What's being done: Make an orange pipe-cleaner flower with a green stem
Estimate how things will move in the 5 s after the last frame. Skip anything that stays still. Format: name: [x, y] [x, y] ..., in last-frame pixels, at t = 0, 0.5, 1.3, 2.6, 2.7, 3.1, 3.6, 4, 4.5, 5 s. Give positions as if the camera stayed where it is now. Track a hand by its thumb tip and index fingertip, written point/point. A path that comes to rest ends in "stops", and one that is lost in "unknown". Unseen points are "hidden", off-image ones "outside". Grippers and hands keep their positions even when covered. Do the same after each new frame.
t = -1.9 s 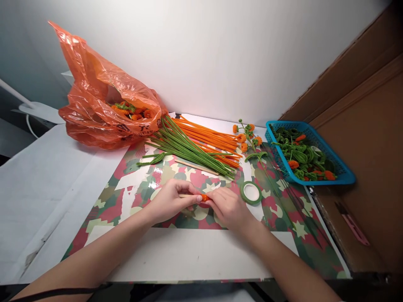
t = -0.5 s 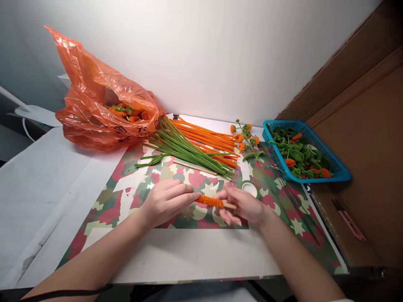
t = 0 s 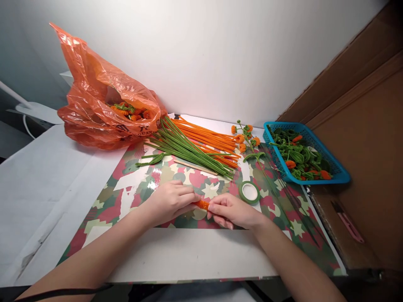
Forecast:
coiled orange pipe cleaner: [203, 205] [202, 203] [206, 208] [202, 198] [202, 199] [201, 204] [203, 199] [205, 200] [197, 193] [202, 193]
wooden stick: [205, 206] [202, 203] [206, 208] [202, 198] [202, 199] [200, 202] [203, 199] [204, 198] [197, 193] [202, 193]
left hand: [199, 203]/[197, 203] [198, 202]/[194, 207] [205, 209]/[197, 211] [202, 197]/[204, 193] [202, 197]/[202, 194] [204, 197]/[198, 199] [205, 202]/[209, 193] [202, 196]/[202, 192] [204, 195]/[198, 195] [197, 187]/[203, 179]
right hand: [206, 206]/[210, 220] [206, 206]/[207, 212] [208, 210]/[208, 220] [206, 202]/[202, 213] [206, 201]/[200, 213] [203, 203]/[195, 214] [206, 203]/[205, 213] [205, 200]/[205, 218] [204, 201]/[199, 214] [207, 198]/[208, 214]

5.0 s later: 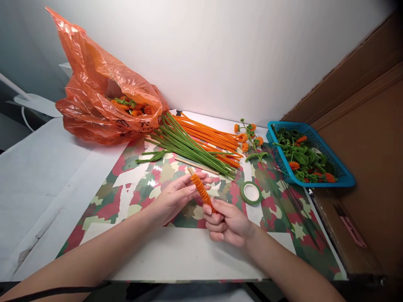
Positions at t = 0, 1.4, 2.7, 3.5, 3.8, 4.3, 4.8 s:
coiled orange pipe cleaner: [203, 193] [203, 196] [204, 190] [205, 202] [207, 200] [215, 199] [214, 203]
wooden stick: [203, 193] [203, 196] [202, 189] [205, 202] [207, 200] [217, 199] [216, 203]
left hand: [198, 186]/[204, 178] [190, 179]/[201, 163] [197, 183]/[195, 189] [197, 201]/[189, 208] [198, 198]/[190, 206] [195, 192]/[200, 194] [195, 192]/[202, 195]
right hand: [209, 198]/[209, 214] [209, 203]/[209, 219] [215, 195]/[212, 206] [208, 206]/[207, 209] [208, 203]/[208, 206] [221, 185]/[225, 211] [220, 196]/[224, 218]

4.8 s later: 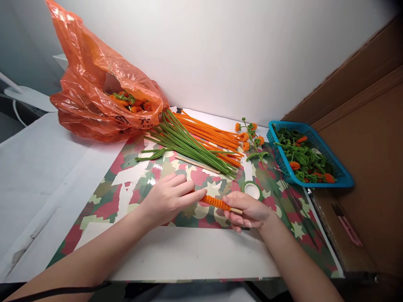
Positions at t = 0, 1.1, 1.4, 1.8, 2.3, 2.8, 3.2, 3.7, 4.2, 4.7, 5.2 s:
coiled orange pipe cleaner: [216, 202] [210, 207] [218, 218] [206, 207] [205, 206] [220, 218] [220, 217] [210, 219] [208, 219] [205, 217] [205, 209]
wooden stick: [218, 203] [212, 208] [220, 219] [206, 207] [205, 206] [222, 220] [222, 219] [213, 222] [208, 219] [205, 217] [205, 209]
left hand: [196, 191]/[203, 194] [202, 201]/[202, 201] [206, 205]/[206, 203] [203, 206]/[194, 209] [201, 204]/[194, 210] [202, 208]/[204, 204] [199, 204]/[206, 204] [203, 216]/[199, 212] [198, 215]/[188, 221] [199, 213]/[181, 221] [201, 214]/[201, 210]
right hand: [221, 196]/[225, 218] [213, 208]/[209, 218] [213, 206]/[214, 231] [208, 211]/[214, 223] [207, 209]/[212, 216] [216, 196]/[215, 229] [212, 202]/[225, 230] [206, 233]/[227, 245] [206, 227]/[223, 232] [204, 218]/[220, 222] [209, 213]/[222, 217]

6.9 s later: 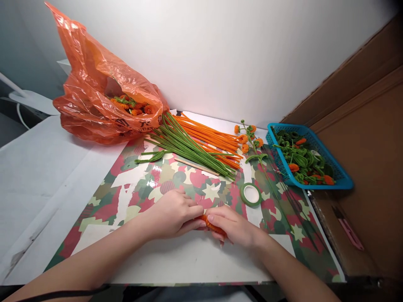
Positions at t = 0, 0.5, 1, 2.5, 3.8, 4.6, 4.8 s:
coiled orange pipe cleaner: [211, 225] [204, 219] [205, 217] [208, 211] [217, 215] [206, 214] [205, 215]
wooden stick: [211, 225] [204, 219] [205, 217] [208, 211] [217, 215] [206, 214] [205, 215]
left hand: [206, 220]/[193, 221] [205, 220]/[190, 222] [204, 217]/[192, 218] [204, 209]/[195, 211] [203, 207]/[210, 204] [195, 207]/[198, 215] [195, 208]/[198, 216]
right hand: [205, 216]/[210, 233] [203, 220]/[209, 233] [205, 217]/[212, 235] [211, 206]/[206, 213] [211, 206]/[218, 229] [205, 213]/[218, 230] [205, 214]/[218, 230]

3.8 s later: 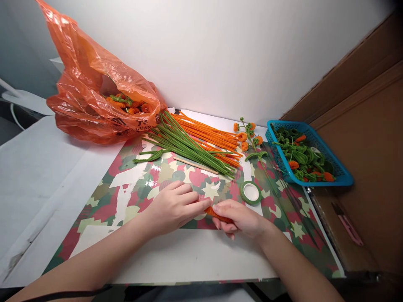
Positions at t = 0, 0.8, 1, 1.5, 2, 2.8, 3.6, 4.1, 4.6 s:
coiled orange pipe cleaner: [216, 214] [205, 213] [205, 213] [204, 214] [203, 217] [206, 221] [205, 189] stops
wooden stick: [216, 214] [205, 213] [205, 213] [204, 214] [203, 217] [206, 221] [205, 189] stops
left hand: [202, 206]/[210, 203] [194, 206]/[198, 214] [194, 207]/[198, 215] [202, 212]/[196, 218] [203, 218]/[194, 226] [202, 221]/[195, 227] [189, 186]/[189, 183] [189, 185]/[189, 185] [191, 189]/[190, 188]
right hand: [210, 205]/[218, 227] [204, 212]/[217, 229] [204, 213]/[217, 228] [204, 213]/[212, 230] [204, 220]/[212, 233] [208, 224]/[218, 233] [222, 189]/[227, 205] [226, 185]/[228, 201] [222, 194]/[227, 202]

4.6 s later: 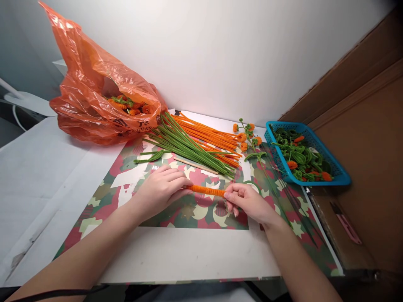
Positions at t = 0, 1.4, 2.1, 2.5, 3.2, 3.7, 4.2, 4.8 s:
coiled orange pipe cleaner: [208, 190] [208, 190] [207, 195] [206, 203] [205, 206] [205, 207] [200, 221] [201, 217]
wooden stick: [208, 190] [207, 190] [205, 195] [201, 202] [201, 205] [202, 207] [204, 223] [212, 219]
left hand: [192, 189]/[190, 187] [187, 189]/[193, 185] [198, 194]/[193, 199] [205, 204]/[201, 204] [208, 205]/[204, 203] [208, 206]/[205, 205] [208, 224]/[204, 234] [211, 218]/[207, 228]
right hand: [222, 193]/[227, 202] [222, 196]/[223, 197] [223, 195]/[217, 198] [215, 202]/[209, 207] [211, 205]/[206, 210] [210, 208]/[205, 211] [204, 220]/[203, 224] [207, 215]/[204, 219]

